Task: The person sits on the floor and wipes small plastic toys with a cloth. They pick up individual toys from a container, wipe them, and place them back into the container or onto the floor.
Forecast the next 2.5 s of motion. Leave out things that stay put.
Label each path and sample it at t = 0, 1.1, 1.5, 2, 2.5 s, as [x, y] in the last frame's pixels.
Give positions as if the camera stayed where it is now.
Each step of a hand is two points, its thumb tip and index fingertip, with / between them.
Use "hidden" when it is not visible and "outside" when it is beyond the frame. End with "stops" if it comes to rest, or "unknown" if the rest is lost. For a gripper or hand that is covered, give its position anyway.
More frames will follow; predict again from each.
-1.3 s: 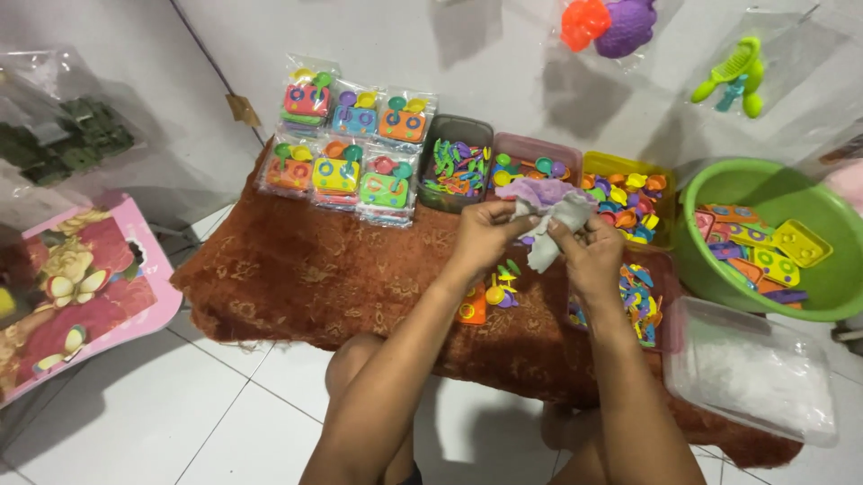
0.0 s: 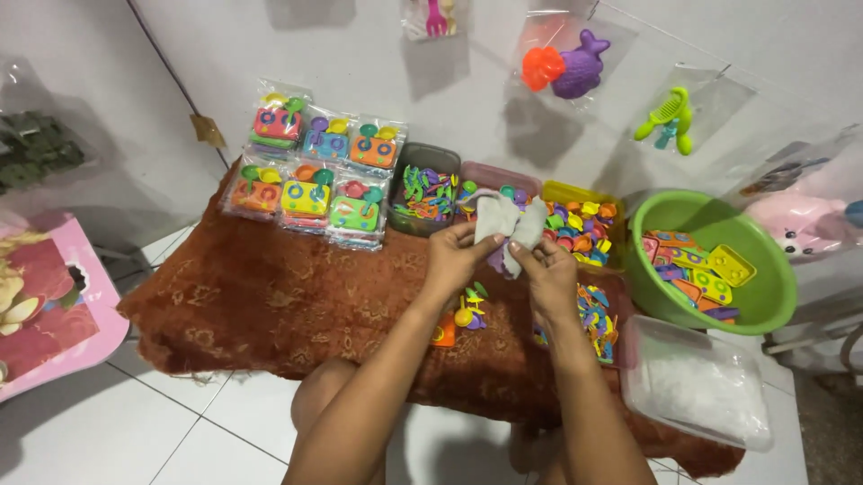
left hand: [504, 237]/[492, 225] [507, 243]/[498, 235] [495, 249]/[493, 233] [478, 235]/[480, 223] [493, 245]/[481, 228]
right hand: [511, 245]/[519, 237] [511, 245]/[517, 238] [510, 244]/[520, 232] [533, 247]/[531, 242] [530, 245]/[530, 239]

